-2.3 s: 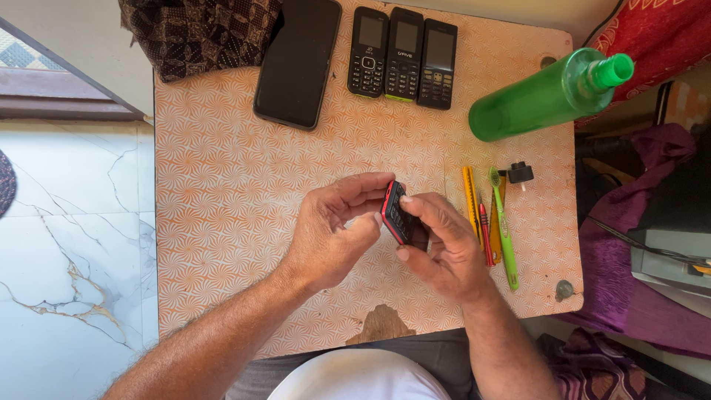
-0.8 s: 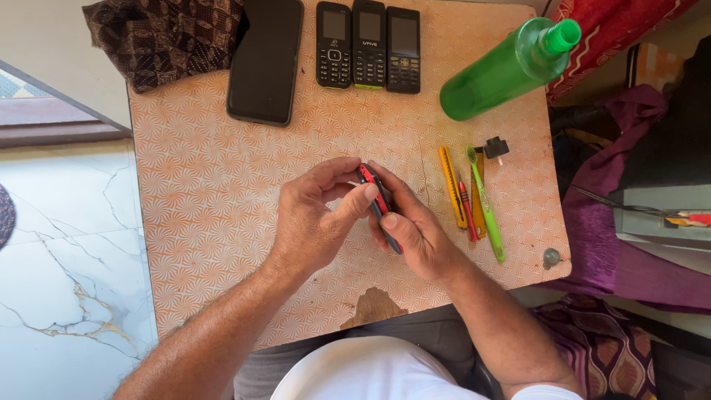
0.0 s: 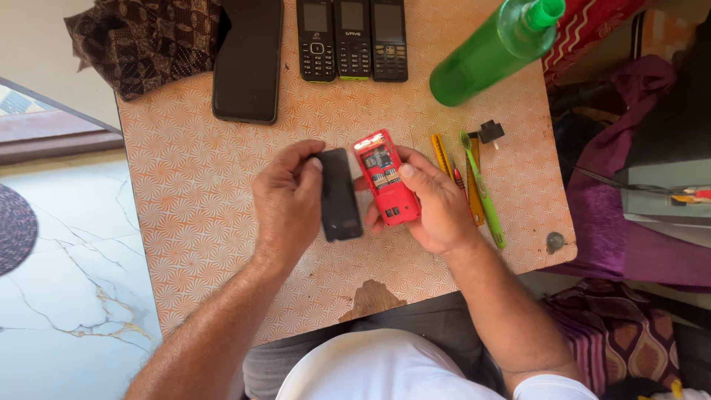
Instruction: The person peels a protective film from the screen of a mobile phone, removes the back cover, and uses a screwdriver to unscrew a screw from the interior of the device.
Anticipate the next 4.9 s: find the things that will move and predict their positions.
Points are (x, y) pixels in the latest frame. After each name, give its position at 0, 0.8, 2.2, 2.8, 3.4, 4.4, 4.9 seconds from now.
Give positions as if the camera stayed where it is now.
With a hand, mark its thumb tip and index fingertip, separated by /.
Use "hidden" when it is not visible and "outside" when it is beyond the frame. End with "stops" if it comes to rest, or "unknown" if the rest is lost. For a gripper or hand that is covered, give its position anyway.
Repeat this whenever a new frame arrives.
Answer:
red keypad phone: (386, 178) (377, 187) (339, 238) (337, 230) (334, 228) (340, 228) (343, 234)
black phone back cover: (338, 196) (327, 155) (344, 126) stops
red screwdriver: (458, 180) (458, 180) (458, 180) (458, 180) (458, 180) (434, 223) (416, 220)
left hand: (316, 160)/(320, 148) (316, 137)/(310, 107) (330, 272)/(319, 232) (335, 266)/(319, 228) (336, 255)/(318, 218) (348, 252)/(325, 209) (344, 257)/(330, 214)
right hand: (408, 167)/(381, 152) (401, 206)/(374, 170) (354, 177)/(344, 156) (352, 143)/(356, 133) (433, 194)/(444, 176) (435, 243)/(432, 220) (411, 227)/(428, 199)

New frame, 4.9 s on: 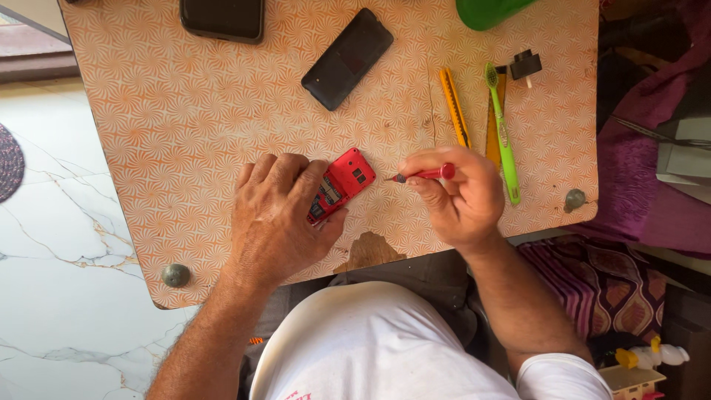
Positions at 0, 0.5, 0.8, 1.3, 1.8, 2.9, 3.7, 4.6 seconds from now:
red keypad phone: (339, 186) (340, 188) (339, 188) (288, 173) (286, 167) (291, 171) (325, 173) (326, 171)
black phone back cover: (347, 59) (347, 59) (347, 59) (359, 70) (380, 174) (409, 138) (411, 147) (411, 147)
red screwdriver: (422, 174) (415, 177) (417, 173) (356, 126) (415, 168) (428, 151) (412, 141) (404, 148)
left hand: (339, 211)/(325, 162) (332, 214)/(325, 169) (331, 215)/(323, 172) (301, 194)/(265, 161) (307, 187)/(264, 152) (307, 192)/(269, 162) (325, 204)/(302, 155) (329, 201)/(311, 150)
right hand: (415, 182)/(438, 151) (415, 188)/(446, 167) (413, 184)/(448, 161) (344, 127)/(358, 122) (411, 196)/(396, 158) (399, 176)/(413, 142) (381, 153)/(403, 115) (385, 146)/(404, 130)

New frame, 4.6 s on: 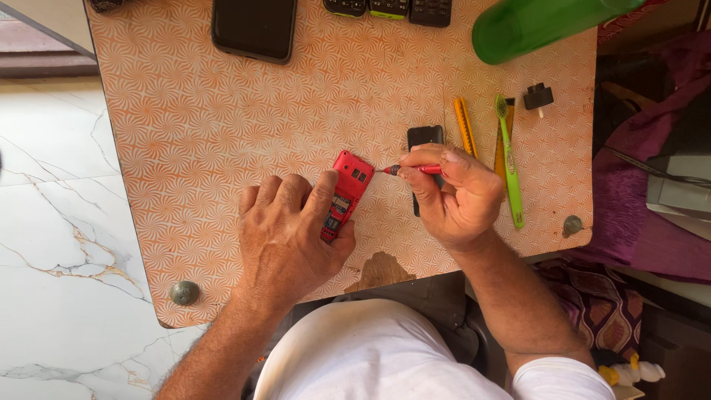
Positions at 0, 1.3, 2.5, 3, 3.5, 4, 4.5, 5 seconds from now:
red screwdriver: (413, 170) (398, 176) (402, 178) (402, 180) (401, 177) (399, 180) (400, 179) (406, 179)
right hand: (407, 173)/(426, 159) (411, 182)/(422, 172) (405, 191)/(424, 175) (410, 183)/(426, 176) (417, 175)/(426, 165) (409, 190)/(420, 180) (418, 182)/(422, 169) (414, 183)/(424, 172)

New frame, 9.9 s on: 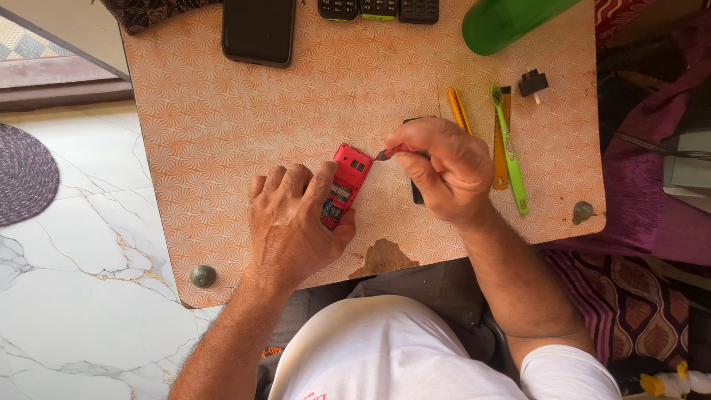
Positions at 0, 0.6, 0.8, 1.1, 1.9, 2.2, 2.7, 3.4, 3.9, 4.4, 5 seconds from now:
red keypad phone: (345, 184) (346, 185) (346, 185) (346, 184) (345, 184) (345, 184) (345, 185) (345, 184) (356, 195) stops
red screwdriver: (390, 152) (392, 150) (391, 149) (394, 146) (391, 150) (391, 153) (390, 155) (393, 148) (397, 137) (387, 139) (367, 158)
left hand: (345, 212)/(333, 162) (347, 212)/(333, 161) (346, 211)/(333, 161) (346, 211)/(332, 160) (345, 212)/(332, 160) (345, 212)/(332, 160) (346, 212)/(332, 161) (346, 211)/(332, 160) (348, 225)/(345, 176) stops
right hand: (398, 159)/(402, 139) (398, 153)/(404, 136) (399, 150)/(403, 135) (405, 149)/(412, 131) (401, 149)/(406, 135) (393, 162)/(406, 142) (397, 156)/(402, 139) (403, 149)/(409, 131) (399, 143)/(421, 121) (388, 143)/(411, 123) (372, 166)/(378, 156)

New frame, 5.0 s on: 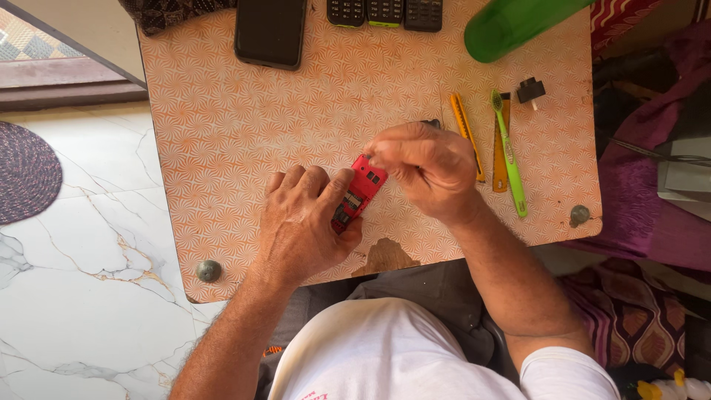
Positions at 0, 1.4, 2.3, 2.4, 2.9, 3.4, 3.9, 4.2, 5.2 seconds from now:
right hand: (375, 163)/(381, 152) (374, 151)/(380, 136) (376, 153)/(383, 133) (379, 147)/(384, 131) (386, 141)/(382, 129) (383, 147)/(385, 133) (380, 148)/(386, 131) (379, 155)/(386, 134) (385, 145)/(383, 133)

